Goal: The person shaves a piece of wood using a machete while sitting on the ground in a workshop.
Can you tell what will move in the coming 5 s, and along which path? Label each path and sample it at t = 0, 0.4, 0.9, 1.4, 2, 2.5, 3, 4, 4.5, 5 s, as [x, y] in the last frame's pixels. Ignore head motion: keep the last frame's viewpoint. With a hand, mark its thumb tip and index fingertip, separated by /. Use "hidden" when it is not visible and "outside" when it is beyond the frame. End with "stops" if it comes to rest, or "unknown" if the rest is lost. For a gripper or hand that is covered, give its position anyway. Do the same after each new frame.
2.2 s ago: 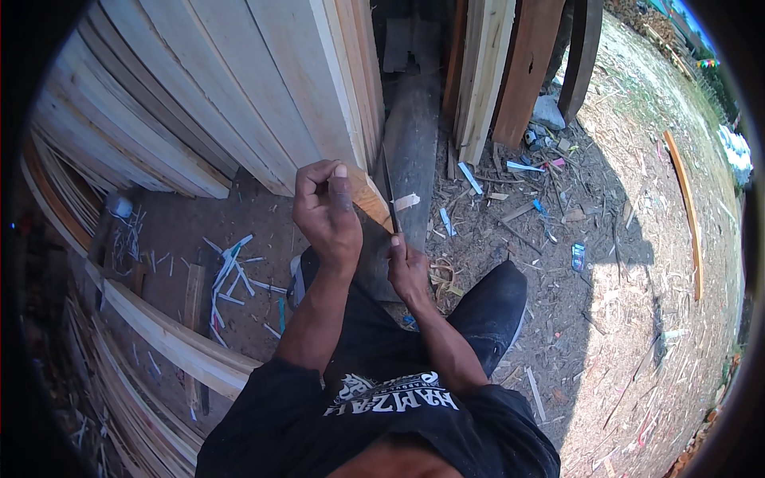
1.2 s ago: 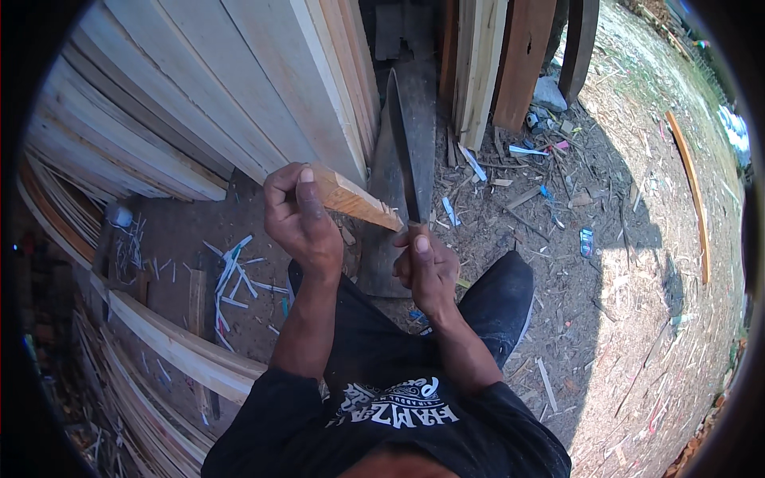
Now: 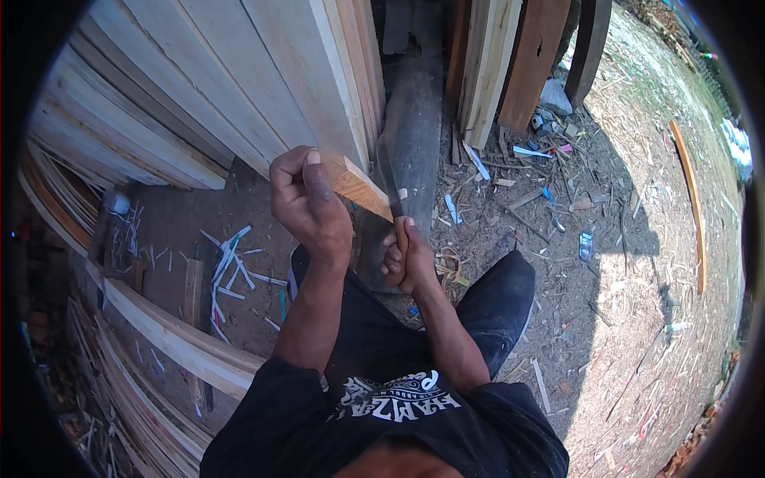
machete with dark blade and wooden handle: [396, 206] [398, 202] [401, 201] [400, 200] [440, 188] [413, 231] [444, 260] [447, 219] [438, 163] [618, 215]
orange-brown wooden stick: [357, 186] [366, 185] [362, 187] [352, 195] [356, 198] [348, 254] [382, 289] [348, 219] [356, 232] [372, 223]
left hand: [314, 157]/[315, 153] [324, 152]/[327, 147] [319, 154]/[321, 152] [299, 163]/[305, 159] [303, 166]/[308, 163] [275, 269]/[307, 248] [380, 265]/[397, 271] [301, 206]/[298, 165] [328, 233]/[307, 203] [355, 219]/[334, 198]
right hand: [411, 220]/[387, 242] [401, 221]/[396, 239] [415, 220]/[394, 243] [419, 220]/[394, 242] [425, 241]/[406, 243] [431, 250]/[405, 269] [439, 271]/[430, 281] [430, 282]/[434, 268] [404, 300]/[410, 270] [537, 355]/[492, 300]

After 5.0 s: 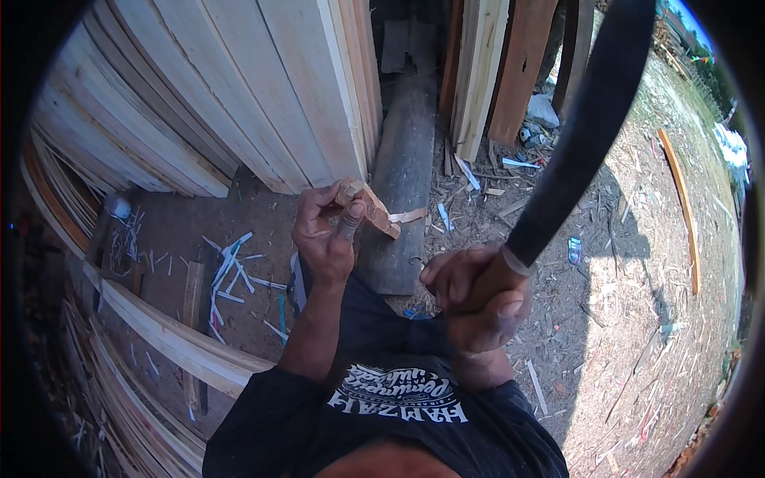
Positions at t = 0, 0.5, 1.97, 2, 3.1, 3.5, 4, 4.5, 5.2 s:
machete with dark blade and wooden handle: [568, 173] [619, 306] [384, 208] [383, 209] [422, 208] [383, 216] [391, 202] [527, 198] [444, 183]
left hand: [358, 204]/[340, 188] [349, 202]/[334, 187] [349, 200]/[333, 185] [347, 200]/[331, 185] [344, 202]/[330, 187] [349, 202]/[334, 187] [341, 206]/[327, 193] [333, 201]/[318, 186] [335, 196]/[322, 180]
right hand: [517, 296]/[474, 252] [512, 313]/[463, 292] [396, 241]/[385, 257] [399, 239]/[381, 260] [409, 275]/[406, 260] [388, 244]/[392, 251] [403, 243]/[394, 259] [463, 311]/[418, 270] [422, 255]/[401, 254]

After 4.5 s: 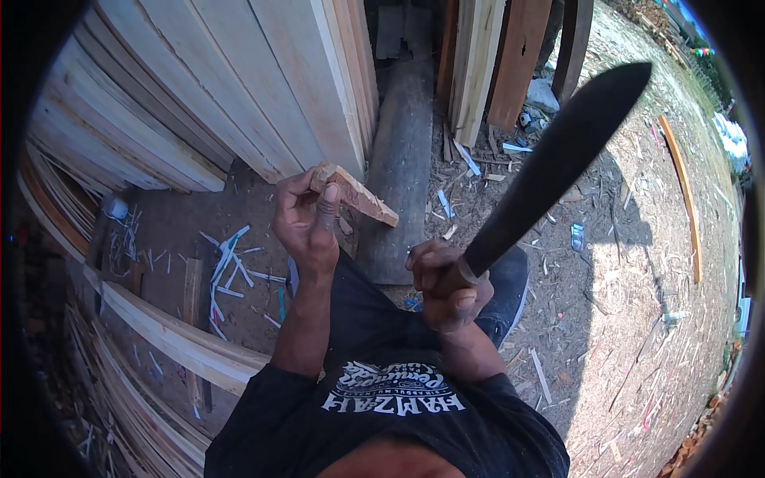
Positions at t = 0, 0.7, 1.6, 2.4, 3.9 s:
machete with dark blade and wooden handle: [538, 185] [449, 169] [423, 175] [386, 212] [407, 235]
orange-brown wooden stick: [359, 197] [365, 193] [367, 200] [364, 195] [338, 211]
left hand: [332, 190]/[317, 174] [335, 185]/[320, 168] [326, 206]/[312, 178] [314, 186]/[303, 166] [250, 175]/[273, 166]
right hand: [471, 304]/[423, 261] [427, 245]/[404, 243] [421, 232]/[393, 246] [386, 249]/[384, 253] [405, 262]/[410, 259]

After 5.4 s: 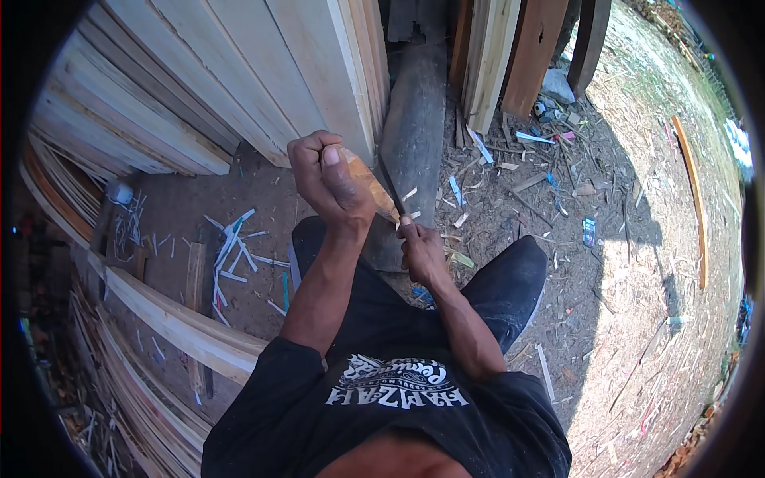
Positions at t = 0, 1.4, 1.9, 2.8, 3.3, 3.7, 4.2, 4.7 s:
machete with dark blade and wooden handle: [398, 204] [403, 198] [403, 201] [424, 213] [462, 252] [451, 244] [463, 236] [450, 164]
orange-brown wooden stick: [371, 185] [384, 169] [383, 171] [357, 174] [303, 226] [357, 158] [364, 148] [360, 161]
left hand: [329, 149]/[335, 144] [344, 111]/[350, 115] [338, 101]/[344, 106] [286, 110]/[315, 107] [319, 204]/[352, 218] [355, 143]/[369, 144] [347, 124]/[349, 106] [323, 135]/[312, 113]
right hand: [408, 224]/[400, 244] [419, 211]/[402, 235] [419, 211]/[402, 233] [425, 233]/[409, 248] [450, 268]/[441, 274] [437, 264]/[429, 269] [447, 257]/[441, 261] [443, 226]/[440, 212]

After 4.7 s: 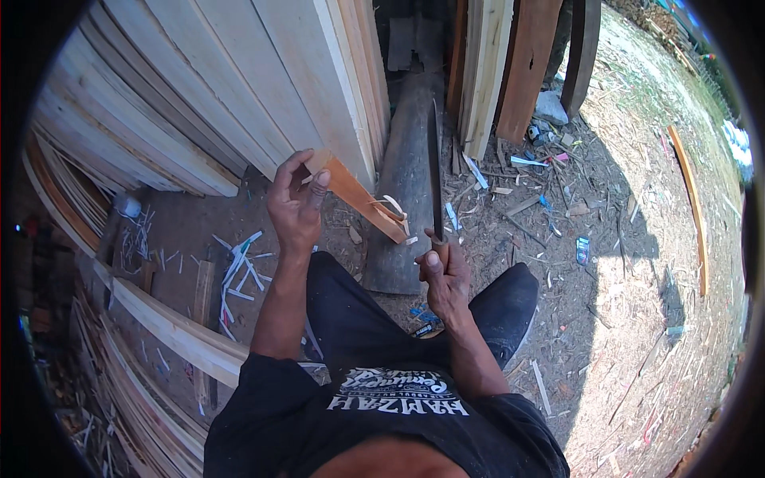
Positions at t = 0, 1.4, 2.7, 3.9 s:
machete with dark blade and wooden handle: [438, 197] [387, 178] [378, 190] [382, 214]
orange-brown wooden stick: [357, 197] [380, 206] [355, 216] [358, 208]
left hand: [325, 176]/[316, 154] [380, 209]/[355, 185] [339, 214]/[319, 193] [342, 210]/[327, 191]
right hand: [430, 252]/[430, 239] [391, 238]/[397, 237] [407, 237]/[389, 267] [393, 246]/[382, 275]

